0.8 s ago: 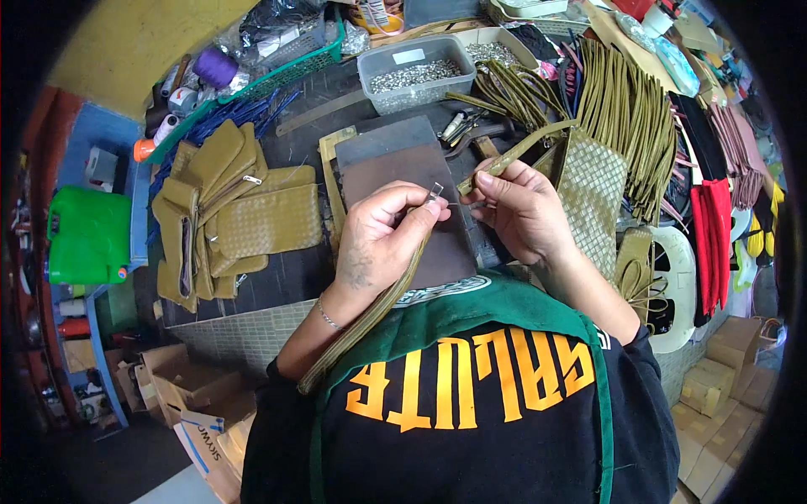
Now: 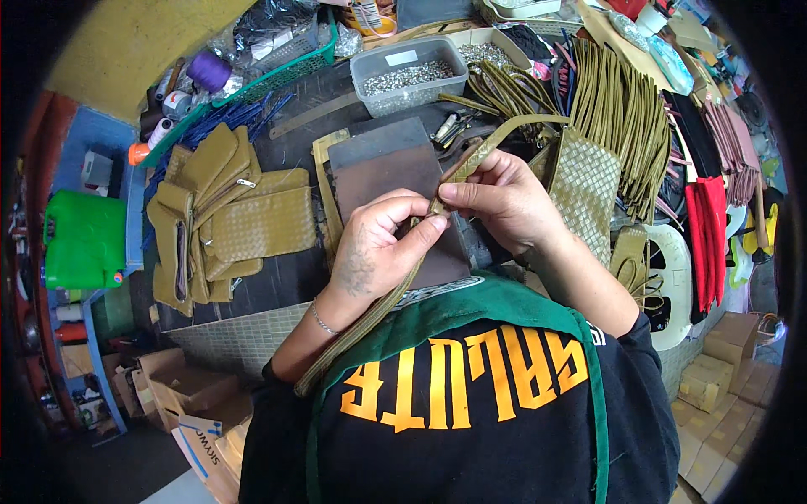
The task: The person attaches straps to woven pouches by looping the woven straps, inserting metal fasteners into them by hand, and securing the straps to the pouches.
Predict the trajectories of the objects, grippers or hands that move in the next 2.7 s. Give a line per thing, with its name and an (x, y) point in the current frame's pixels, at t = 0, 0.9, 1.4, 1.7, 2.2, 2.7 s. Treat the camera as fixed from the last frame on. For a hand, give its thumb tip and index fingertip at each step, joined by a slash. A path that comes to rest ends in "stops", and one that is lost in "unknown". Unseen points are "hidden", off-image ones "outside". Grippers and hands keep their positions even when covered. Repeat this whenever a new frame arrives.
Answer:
olive woven strap: (435, 212) (430, 192) (395, 195) (390, 180) (390, 192) (410, 207)
small metal fastener: hidden hidden hidden hidden (492, 51) (455, 171)
left hand: (440, 221)/(437, 217) (415, 225)/(422, 227) (379, 238)/(390, 236) (374, 230)/(383, 228) (376, 233)/(387, 234) (410, 204)/(404, 203)
right hand: (450, 191)/(445, 180) (524, 68)/(538, 58) (500, 63)/(500, 59) (495, 69)/(498, 69) (493, 53)/(497, 54) (466, 169)/(457, 157)

